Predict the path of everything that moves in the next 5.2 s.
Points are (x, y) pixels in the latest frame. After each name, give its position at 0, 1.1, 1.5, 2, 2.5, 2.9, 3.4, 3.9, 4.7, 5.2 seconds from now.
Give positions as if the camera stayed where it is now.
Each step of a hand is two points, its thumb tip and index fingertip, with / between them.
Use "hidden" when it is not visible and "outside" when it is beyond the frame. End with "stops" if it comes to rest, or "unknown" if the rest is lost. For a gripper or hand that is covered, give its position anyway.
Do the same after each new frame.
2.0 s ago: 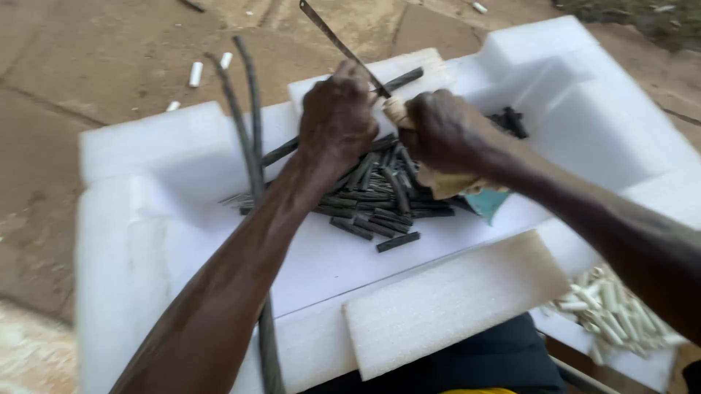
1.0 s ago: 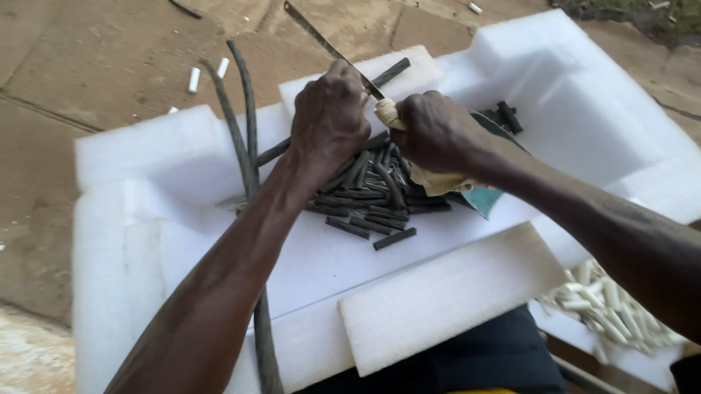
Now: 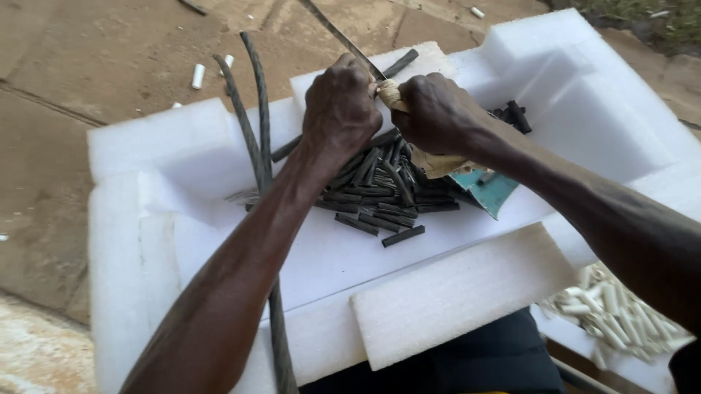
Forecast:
hacksaw blade with cloth-wrapped handle: (368, 66) (389, 96) (404, 79) (306, 92) (328, 132) (332, 160) (334, 169) (337, 166) (363, 105) (326, 148)
short black insulated cable: (343, 107) (347, 123) (356, 109) (293, 160) (301, 190) (276, 198) (267, 198) (300, 215) (286, 195) (316, 252)
left hand: (353, 94)/(364, 97) (373, 99)/(372, 93) (402, 89)/(389, 98) (316, 118)/(318, 130) (342, 166)/(339, 170) (315, 176)/(321, 177) (310, 182)/(314, 176) (340, 204)/(354, 196) (332, 163)/(334, 155) (335, 175)/(341, 187)
right hand: (405, 113)/(415, 122) (414, 149)/(431, 161) (429, 149)/(441, 149) (351, 158)/(367, 147) (379, 193)/(378, 188) (386, 216)/(391, 218) (386, 224)/(404, 223) (380, 209)/(403, 215) (377, 160)/(404, 179) (371, 206)/(372, 198)

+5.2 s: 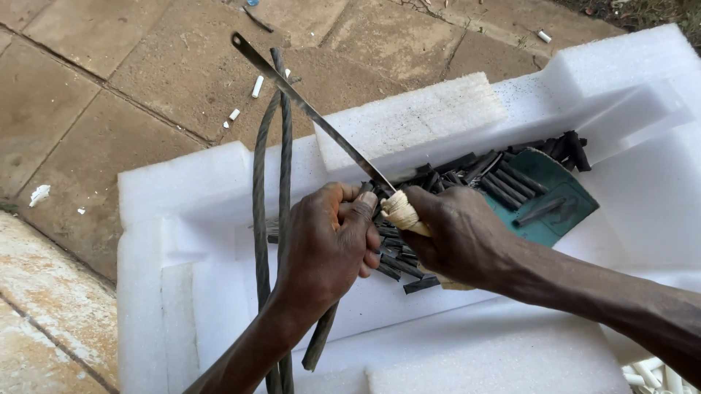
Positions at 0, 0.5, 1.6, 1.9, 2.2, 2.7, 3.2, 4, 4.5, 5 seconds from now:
hacksaw blade with cloth-wrapped handle: (364, 164) (363, 164) (397, 121) (397, 131) (377, 139) (380, 169) (391, 193) (382, 204) (380, 188) (393, 135)
short black insulated cable: (340, 268) (325, 252) (309, 222) (314, 218) (316, 227) (325, 227) (306, 220) (318, 234) (336, 241) (348, 216)
left hand: (368, 193)/(374, 205) (354, 179)/(362, 189) (357, 166)/(365, 212) (374, 202)/(377, 192) (378, 202)/(374, 198) (379, 199)/(374, 199) (352, 189)/(346, 187) (372, 221)/(371, 219) (387, 234)/(391, 235) (410, 206)/(399, 180)
right hand: (403, 228)/(405, 220) (399, 226)/(400, 228) (409, 186)/(437, 202) (404, 196)/(428, 209) (405, 203)/(414, 209) (422, 222)/(428, 212) (437, 240)/(441, 230) (426, 253)/(433, 250) (421, 238)/(428, 237) (408, 204)/(442, 219)

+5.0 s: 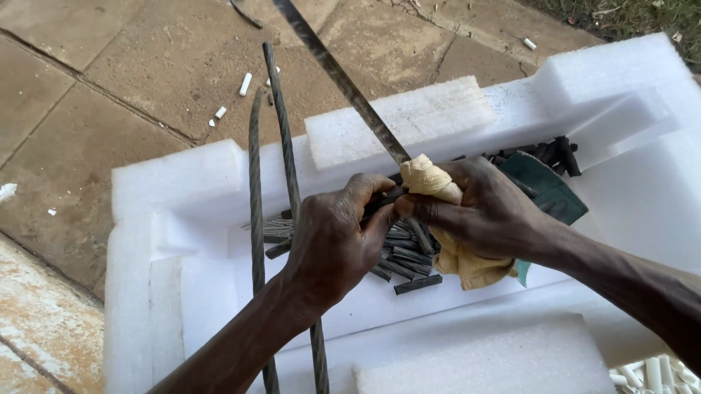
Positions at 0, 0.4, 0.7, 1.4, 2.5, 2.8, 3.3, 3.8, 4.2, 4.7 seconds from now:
hacksaw blade with cloth-wrapped handle: (386, 137) (453, 65) (485, 46) (504, 58) (489, 61) (443, 116) (428, 115) (431, 112) (432, 121) (436, 122)
short black insulated cable: (340, 219) (360, 186) (347, 179) (330, 221) (364, 159) (362, 165) (356, 169) stops
left hand: (402, 208)/(392, 182) (382, 187)/(380, 162) (366, 176)/(361, 166) (373, 219)/(362, 226) (410, 125)/(397, 126) (408, 136)/(395, 133) (411, 125)/(402, 125) (416, 124)/(406, 119) stops
right hand: (400, 207)/(434, 222) (441, 119)/(446, 145) (461, 92)/(469, 118) (499, 95)/(504, 124) (494, 121)/(498, 126) (476, 190)/(487, 184) (471, 180)/(482, 180) (465, 174)/(478, 174) (468, 186)/(486, 179) (477, 195)/(494, 191)

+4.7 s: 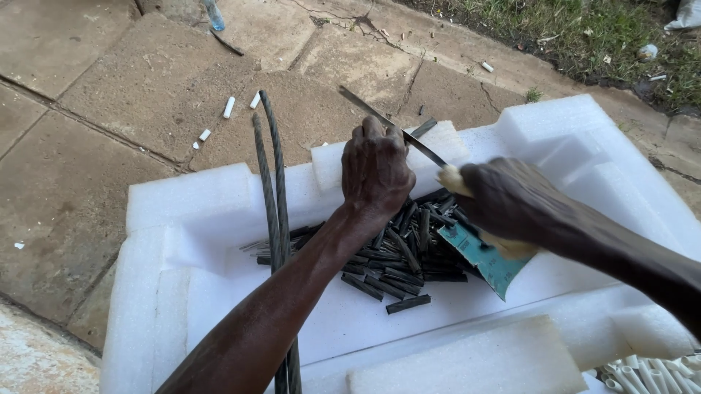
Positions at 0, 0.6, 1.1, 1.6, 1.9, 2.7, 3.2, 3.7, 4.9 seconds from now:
hacksaw blade with cloth-wrapped handle: (419, 147) (426, 151) (394, 127) (425, 150) (444, 163) (453, 172) (390, 128) stops
right hand: (458, 207)/(471, 204) (460, 213)/(472, 212) (428, 173)/(448, 177) (459, 210)/(474, 207) (458, 199)/(474, 201) (454, 194)/(469, 199) (428, 180)/(439, 182) (424, 164)/(441, 163) (427, 164)/(435, 161)

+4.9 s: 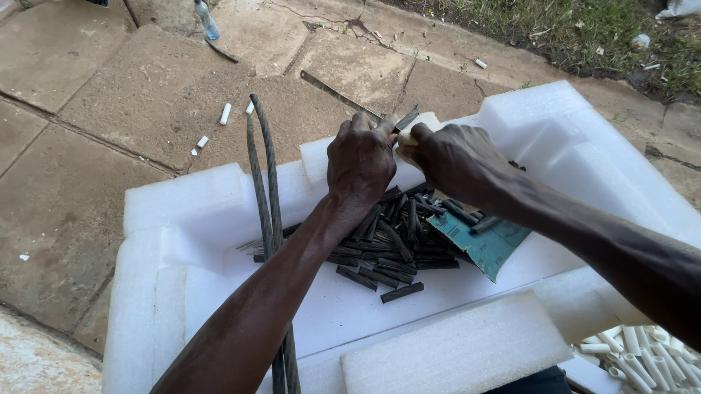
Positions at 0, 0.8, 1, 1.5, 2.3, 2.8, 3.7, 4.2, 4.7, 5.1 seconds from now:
hacksaw blade with cloth-wrapped handle: (376, 117) (425, 150) (376, 117) (425, 148) (398, 132) (399, 130) (429, 147) (404, 137) (411, 137) (401, 132)
left hand: (397, 137)/(390, 128) (382, 138)/(376, 135) (370, 145)/(375, 138) (377, 142)/(377, 136) (383, 138)/(376, 137) (382, 138)/(376, 128) (376, 139)/(381, 137) (374, 142)/(375, 131) (380, 141)/(378, 126) (378, 142)/(374, 126)
right hand: (414, 154)/(423, 151) (461, 182)/(469, 197) (403, 147)/(411, 150) (458, 188)/(466, 188) (424, 164)/(438, 165) (418, 155)/(424, 151) (458, 171)/(498, 204) (433, 176)/(447, 172) (463, 167)/(464, 168) (430, 169)/(438, 167)

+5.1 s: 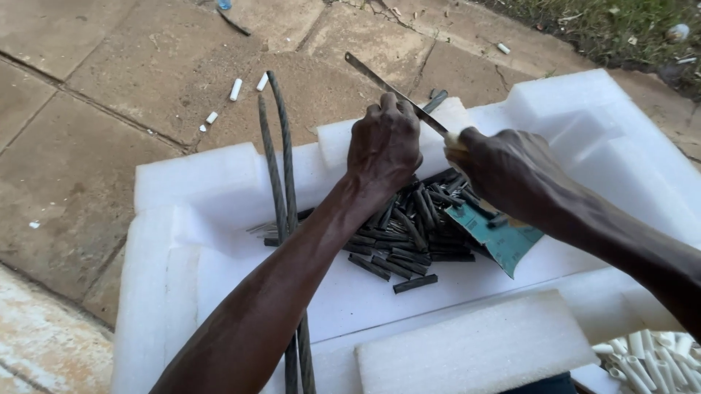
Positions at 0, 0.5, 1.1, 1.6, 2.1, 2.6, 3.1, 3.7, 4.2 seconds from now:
hacksaw blade with cloth-wrapped handle: (427, 119) (433, 121) (467, 151) (410, 111) (476, 161) (404, 107) (475, 154) (438, 133) (399, 106)
right hand: (456, 160)/(464, 159) (466, 149)/(476, 153) (504, 203)/(506, 199) (430, 146)/(447, 149) (516, 221)/(516, 208) (426, 143)/(444, 149) (526, 209)/(535, 210) (467, 187)/(474, 182) (430, 138)/(433, 139)

